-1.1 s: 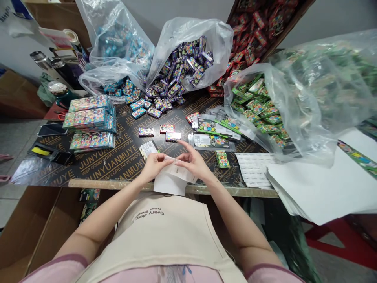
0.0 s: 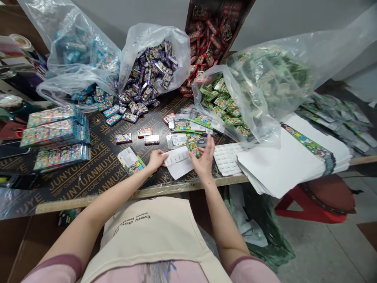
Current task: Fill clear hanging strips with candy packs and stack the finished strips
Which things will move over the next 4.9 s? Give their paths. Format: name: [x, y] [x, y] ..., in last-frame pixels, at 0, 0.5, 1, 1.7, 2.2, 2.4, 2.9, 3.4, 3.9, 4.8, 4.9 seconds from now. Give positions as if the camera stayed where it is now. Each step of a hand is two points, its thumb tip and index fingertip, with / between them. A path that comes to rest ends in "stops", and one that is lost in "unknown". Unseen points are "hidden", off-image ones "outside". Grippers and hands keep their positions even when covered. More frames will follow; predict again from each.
white sticker sheet: [178, 162] [162, 166] stops
green candy pack: [194, 148] [175, 154] stops
clear hanging strip with printed card: [132, 162] [137, 166] [137, 170] [139, 171] [127, 142] [133, 155] [120, 172] [119, 173] [119, 171] [45, 156] [46, 156]
left hand: [172, 154]/[167, 156] [129, 155]/[126, 150] [140, 153]/[142, 152] [144, 154]/[140, 152] [111, 149]/[104, 143] [123, 154]/[113, 141] [131, 156]/[133, 158] [129, 158]/[127, 158] [130, 165]/[129, 158] [93, 156]/[91, 148] [100, 157]/[100, 149]
right hand: [191, 152]/[206, 136] [171, 144]/[182, 128] [136, 147]/[136, 122] [140, 147]/[146, 126] [149, 143]/[163, 128] [145, 146]/[153, 123] [134, 142]/[140, 144] [123, 154]/[131, 155] [133, 144]/[137, 140] [178, 144]/[176, 132] [177, 141]/[177, 133]

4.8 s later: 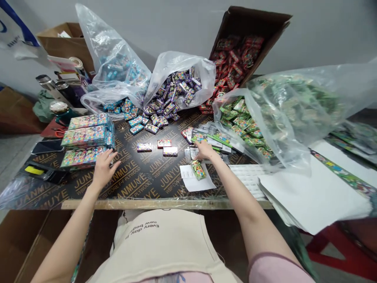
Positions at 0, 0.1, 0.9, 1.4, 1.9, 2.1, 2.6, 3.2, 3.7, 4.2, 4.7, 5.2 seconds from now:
clear hanging strip with printed card: [203, 153] [203, 153] [187, 141] [145, 148] [150, 171] [148, 182] [148, 178] [150, 174] [159, 168] [158, 175] [158, 180] [158, 181]
clear hanging strip with printed card: hidden hidden [193, 134] [183, 142] [186, 140] stops
left hand: [119, 161]/[118, 153] [126, 163]/[126, 155] [151, 165]/[150, 155] [144, 154]/[147, 160] [140, 166]/[151, 162] [146, 169]/[166, 173] [155, 178]/[162, 170] [153, 165]/[155, 168] [157, 168]/[156, 166] [151, 156]/[156, 159] [157, 165]/[157, 163] [158, 169]/[159, 170]
right hand: [196, 158]/[194, 146] [196, 155]/[196, 148] [186, 123]/[188, 124] [165, 143]/[173, 132] [166, 153]/[168, 148] [161, 156]/[164, 146] [157, 170]/[160, 166] [155, 164]/[155, 157] [160, 174]/[160, 168] [174, 155]/[163, 159] [167, 163]/[166, 160] [170, 170]/[166, 168]

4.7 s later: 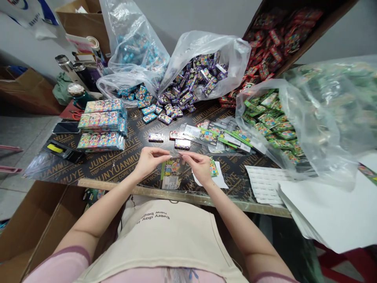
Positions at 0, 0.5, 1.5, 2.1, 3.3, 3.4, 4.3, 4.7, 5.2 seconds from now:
clear hanging strip with printed card: [171, 172] [172, 174] [145, 163] [126, 165] [136, 167] [137, 167] [130, 165] [135, 163] [139, 165]
blue candy pack: [150, 118] [150, 118] [143, 121] [164, 163] hidden hidden hidden hidden hidden
blue candy pack: [148, 110] [148, 110] [143, 117] [152, 137] stops
purple candy pack: [183, 144] [183, 144] [183, 144] [183, 144] [180, 143] [177, 144] [169, 161] [161, 162] hidden
left hand: [171, 157]/[171, 154] [172, 161]/[172, 162] [160, 179]/[164, 158] [144, 171]/[144, 150] [153, 174]/[153, 151] [153, 174]/[154, 152] [146, 171]/[142, 148] [153, 172]/[151, 145] [156, 175]/[157, 149]
right hand: [182, 156]/[180, 153] [184, 164]/[180, 161] [145, 125]/[148, 115] [165, 173]/[165, 151] [174, 145]/[186, 135] [172, 149]/[182, 137] [171, 169]/[171, 147] [163, 169]/[160, 150] [164, 155]/[165, 136]

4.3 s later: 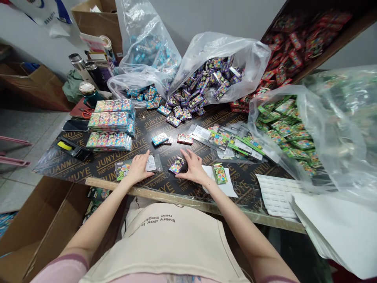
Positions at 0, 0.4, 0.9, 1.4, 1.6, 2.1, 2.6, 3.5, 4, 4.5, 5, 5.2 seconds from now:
clear hanging strip with printed card: [137, 167] [143, 166] [148, 168] [146, 171] [147, 170] [150, 166] [161, 164] [159, 166] [155, 169] [156, 172] [151, 169] [151, 168]
red candy pack: [185, 139] [185, 139] [185, 139] [179, 159] [180, 160] [172, 166] [176, 164] hidden hidden hidden hidden hidden
green candy pack: hidden hidden hidden hidden hidden hidden hidden hidden hidden [199, 169] [183, 165] [180, 168]
left hand: [153, 173]/[150, 150] [160, 176]/[159, 148] [163, 178]/[166, 153] [161, 180]/[166, 165] [158, 180]/[164, 157] [161, 175]/[163, 148] [165, 175]/[165, 146] [170, 172]/[171, 157] [165, 177]/[169, 162] [193, 168]/[191, 167] [171, 173]/[171, 159] [157, 179]/[162, 155]
right hand: [178, 173]/[179, 151] [171, 173]/[169, 154] [172, 158]/[174, 139] [181, 151]/[180, 144] [182, 162]/[181, 148] [173, 174]/[168, 153] [176, 174]/[175, 150] [289, 150]/[308, 148] [298, 154]/[303, 149] [207, 160]/[201, 152] [180, 174]/[185, 155] [179, 175]/[182, 158]

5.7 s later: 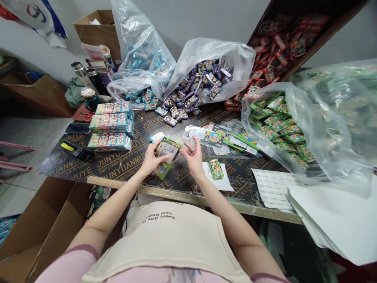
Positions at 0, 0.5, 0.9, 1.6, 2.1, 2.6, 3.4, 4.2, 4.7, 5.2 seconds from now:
white sticker sheet: [217, 177] [217, 177] [217, 177] [217, 177] [217, 177] [215, 178] [221, 181] [223, 187] [226, 189] [223, 185]
green candy pack: [216, 169] [216, 169] [216, 169] [216, 169] [232, 162] [255, 172] stops
clear hanging strip with printed card: [166, 157] [176, 169] [179, 171] [182, 174] [179, 171] stops
left hand: [169, 158]/[163, 143] [170, 149]/[171, 151] [177, 151]/[175, 151] [184, 158]/[184, 159] [180, 153]/[182, 154] [198, 169]/[202, 159] [220, 176]/[219, 168] [219, 168]/[216, 169] stops
right hand: [179, 150]/[189, 136] [186, 147]/[189, 141] [190, 150]/[187, 150] [194, 158]/[190, 156] [226, 167]/[230, 157] [223, 173]/[225, 162] [236, 173]/[234, 171] [235, 169]/[232, 165] [241, 167]/[238, 159] [227, 168]/[227, 153]

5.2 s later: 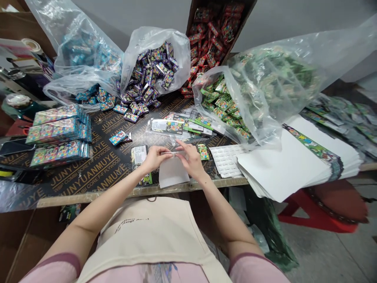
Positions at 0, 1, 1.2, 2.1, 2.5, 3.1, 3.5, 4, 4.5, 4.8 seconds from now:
green candy pack: [203, 152] [203, 148] [179, 154] hidden hidden [161, 156] [161, 156] [161, 156] hidden hidden
clear hanging strip with printed card: [141, 165] [141, 165] [141, 165] [139, 168] [138, 168] [128, 141] [133, 154] [128, 168] stops
left hand: [173, 155]/[172, 157] [169, 151]/[167, 154] [166, 149]/[165, 149] [135, 151]/[136, 150] [135, 151]/[133, 152] [105, 140]/[100, 136] [122, 154]/[112, 140] [126, 155]/[128, 151] [125, 155]/[125, 153] [123, 156]/[122, 153]
right hand: [178, 153]/[174, 139] [199, 152]/[210, 137] [178, 158]/[182, 141] [132, 145]/[136, 122] [131, 148]/[132, 125] [147, 137]/[160, 126] [138, 145]/[146, 124] [130, 146]/[130, 139] [125, 142]/[129, 141] [115, 151]/[125, 152]

